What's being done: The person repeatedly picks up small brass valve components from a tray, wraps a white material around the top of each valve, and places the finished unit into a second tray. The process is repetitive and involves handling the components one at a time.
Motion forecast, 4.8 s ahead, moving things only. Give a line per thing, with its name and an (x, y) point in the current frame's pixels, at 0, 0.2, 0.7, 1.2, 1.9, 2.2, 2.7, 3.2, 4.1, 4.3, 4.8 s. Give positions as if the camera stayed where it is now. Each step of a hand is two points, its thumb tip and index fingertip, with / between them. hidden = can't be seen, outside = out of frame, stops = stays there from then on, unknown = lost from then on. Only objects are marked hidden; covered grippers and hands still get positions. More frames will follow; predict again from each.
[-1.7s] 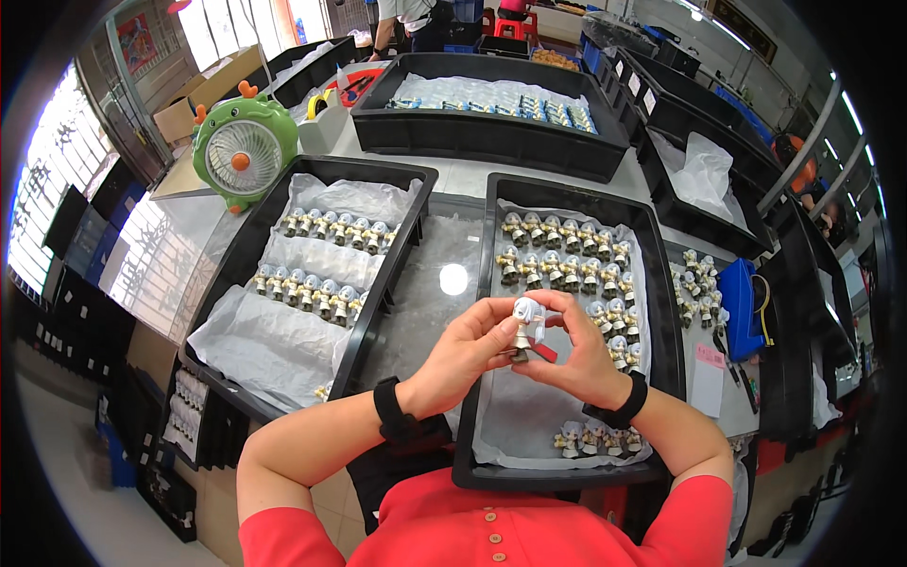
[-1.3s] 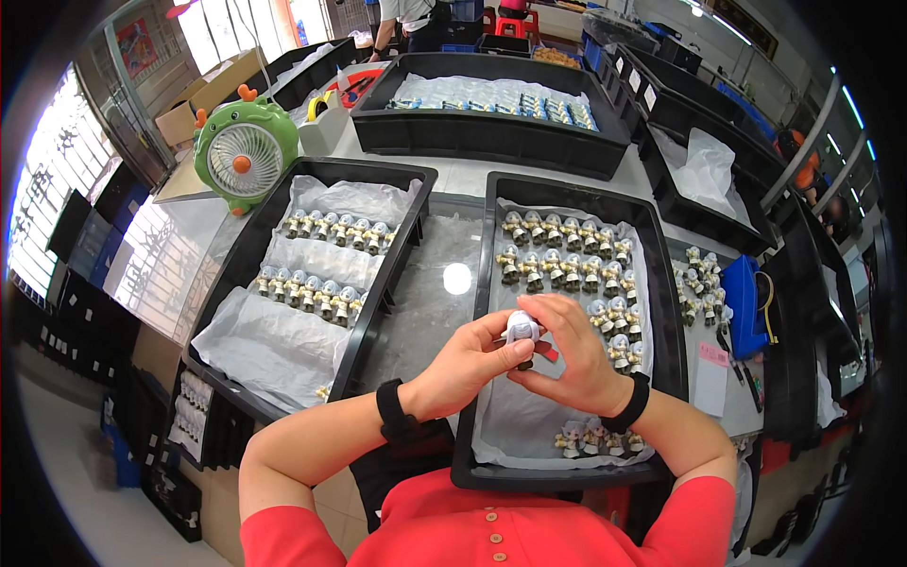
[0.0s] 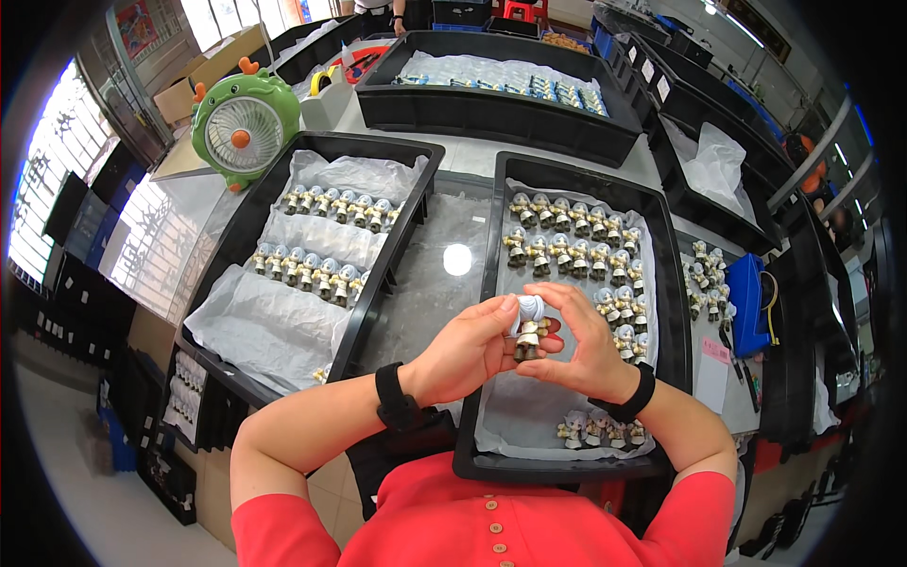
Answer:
white-haired figurine: (529, 326) (528, 323) (527, 318) (527, 312) (535, 335) (540, 328) (533, 325) (529, 322) (535, 315) (538, 328) (467, 251)
left hand: (510, 293)/(548, 306) (507, 290)/(545, 301) (504, 290)/(535, 294) (503, 288)/(527, 281) (518, 304)/(549, 296) (545, 337)/(554, 296) (519, 309)/(553, 292) (506, 287)/(549, 290) (535, 332)/(553, 288) (546, 353)/(557, 302) (480, 253)/(476, 223)
right hand: (521, 368)/(532, 289) (522, 363)/(538, 288) (528, 360)/(540, 289) (534, 355)/(545, 281) (524, 363)/(537, 297) (528, 356)/(539, 290) (527, 364)/(546, 281) (526, 360)/(549, 302) (543, 331)/(559, 308) (554, 329)/(564, 324) (567, 326)/(577, 308)

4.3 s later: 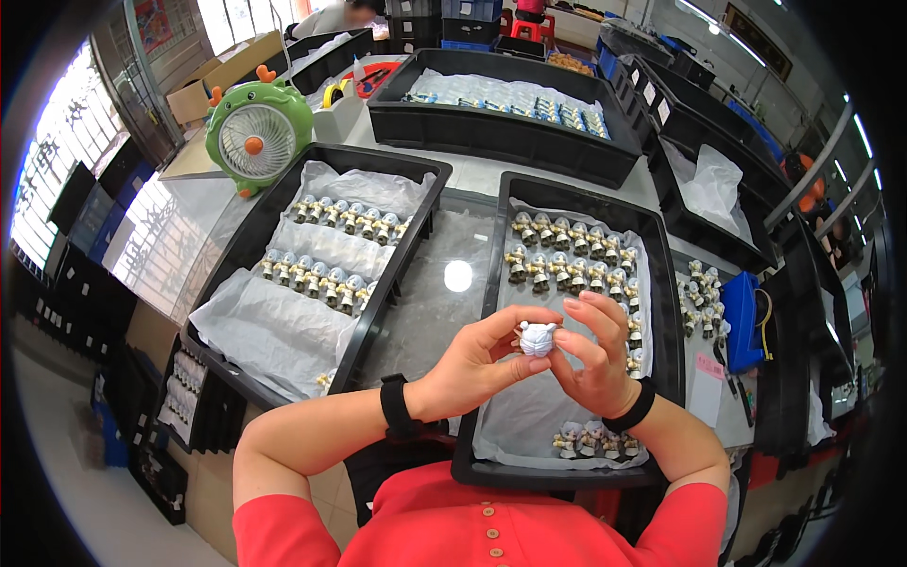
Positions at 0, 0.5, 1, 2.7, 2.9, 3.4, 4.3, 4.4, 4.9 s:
white-haired figurine: (536, 339) (472, 263) (320, 359) hidden hidden (308, 373) stops
white-haired figurine: (567, 441) (567, 441) (567, 441) (565, 437) (558, 408) (562, 315) (551, 312) (550, 308) (540, 306)
left hand: (543, 362)/(554, 314) (483, 266)/(479, 238) (322, 365)/(320, 356) (454, 335)/(466, 318) (509, 383)/(530, 331) (545, 331)/(551, 303) (538, 331)/(547, 296) (535, 323)/(540, 285) (513, 287)/(547, 290)
right hand: (551, 341)/(560, 335) (563, 338)/(572, 320) (572, 330)/(576, 307) (579, 435)/(564, 421) (572, 405)/(562, 390) (563, 324)/(571, 286) (555, 327)/(562, 301) (555, 327)/(563, 304) (539, 353)/(549, 313)

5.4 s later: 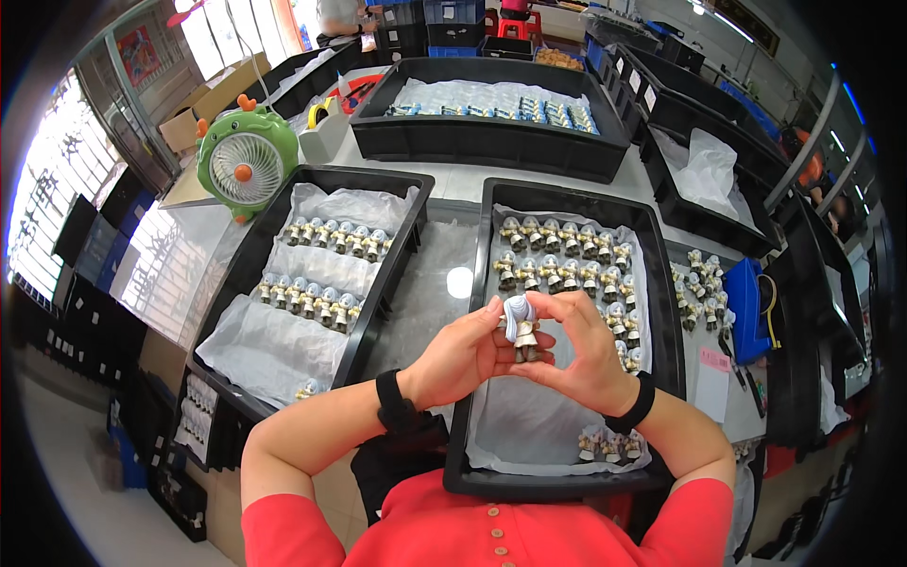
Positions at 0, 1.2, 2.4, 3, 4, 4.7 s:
white-haired figurine: (522, 327) (521, 331) (517, 329) (523, 320) (524, 307) (531, 299)
left hand: (494, 295)/(541, 310) (500, 297)/(534, 302) (493, 289)/(531, 299) (501, 299)/(529, 289) (502, 299)/(520, 282) (513, 317)/(517, 273)
right hand: (520, 368)/(533, 298) (524, 352)/(536, 303) (519, 361)/(537, 322) (526, 356)/(541, 319) (531, 348)/(546, 323) (548, 326)/(554, 308)

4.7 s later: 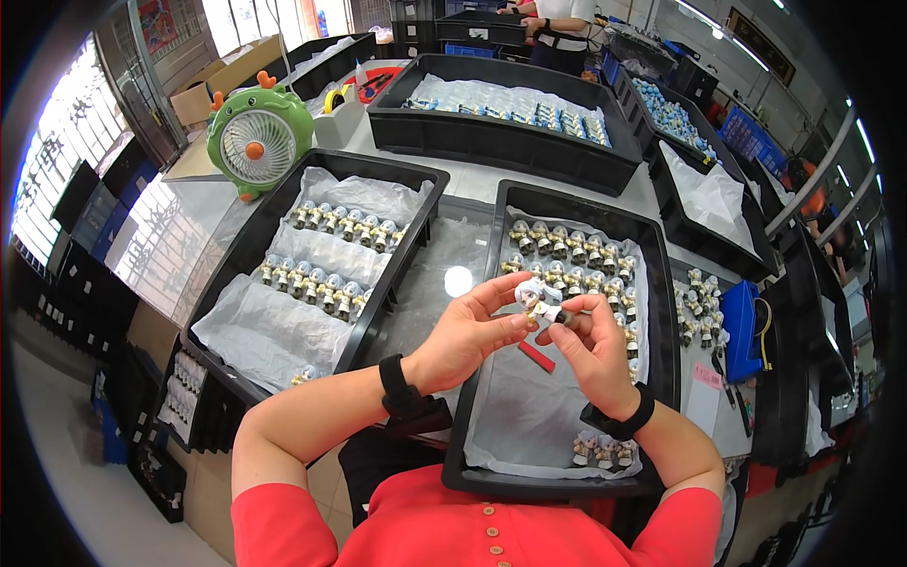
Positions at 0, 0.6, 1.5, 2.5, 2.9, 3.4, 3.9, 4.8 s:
white-haired figurine: (540, 302) (536, 303) (528, 308) (462, 298) (469, 312) (289, 319) (299, 363) (285, 369)
left hand: (523, 317)/(528, 275) (514, 303)/(522, 269) (521, 310)/(526, 272) (474, 276)/(479, 264) (465, 283)/(474, 289) (308, 326)/(299, 298) (301, 370)/(287, 356) (293, 374)/(276, 358)
right hand: (555, 330)/(562, 312) (547, 331)/(538, 332) (535, 347)/(523, 340) (535, 358)/(533, 350) (533, 362)/(525, 334) (550, 353)/(543, 328) (545, 351)/(539, 335) (549, 353)/(541, 340)

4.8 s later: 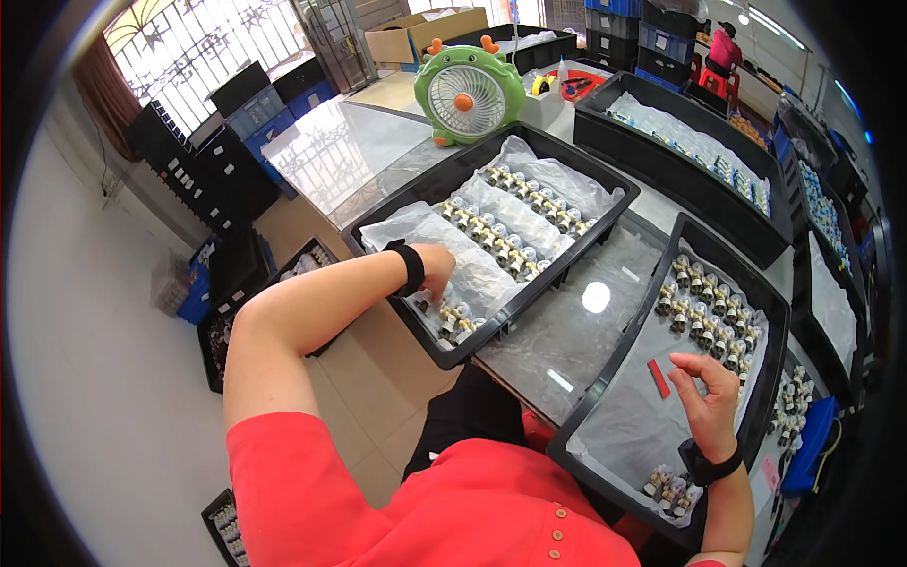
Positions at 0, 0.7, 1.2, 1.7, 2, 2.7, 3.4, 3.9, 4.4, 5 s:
white-haired figurine: (658, 481) (658, 481) (649, 478) (676, 351) (665, 343) (672, 349) (670, 351) stops
left hand: (435, 308)/(424, 287) (490, 247)/(492, 234) (673, 375)/(677, 370) (657, 374)/(676, 322) (658, 366)/(674, 313) (662, 332)/(677, 319) (660, 329)/(668, 330) (669, 362)/(672, 341) (672, 362)/(686, 344) (668, 340)/(686, 344)
right hand: (677, 372)/(676, 358) (662, 427)/(658, 414) (657, 482)/(650, 461) (669, 366)/(680, 335) (659, 378)/(680, 325) (645, 386)/(684, 321) (640, 391)/(679, 327) (647, 383)/(685, 328) (647, 385)/(686, 331) (644, 391)/(683, 330)

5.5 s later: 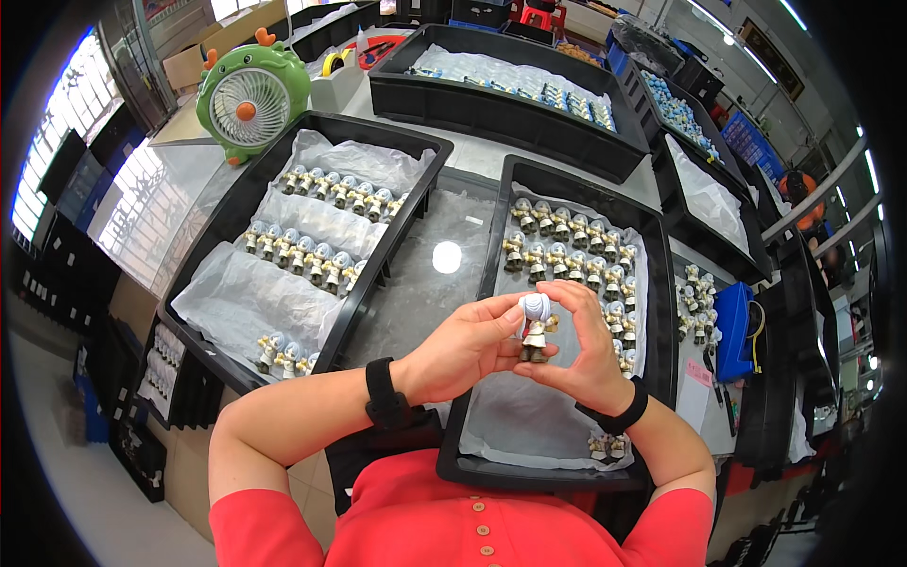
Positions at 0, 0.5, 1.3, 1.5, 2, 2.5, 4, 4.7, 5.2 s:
white-haired figurine: (534, 327) (532, 342) (527, 333) (528, 335) (528, 330) (528, 327) (530, 318) (257, 302) (259, 333)
left hand: (521, 307)/(548, 299) (546, 368)/(555, 322) (541, 338)/(550, 306) (522, 305)/(547, 305) (513, 295)/(549, 299) (512, 292)/(550, 301) (527, 305)/(535, 284) (277, 306)/(269, 280) (258, 341)/(247, 331)
right hand: (521, 368)/(544, 289) (529, 355)/(543, 306) (519, 368)/(535, 299) (519, 373)/(536, 296) (521, 366)/(546, 314) (523, 364)/(553, 319) (528, 353)/(552, 283) (544, 341)/(548, 294) (559, 329)/(557, 298)

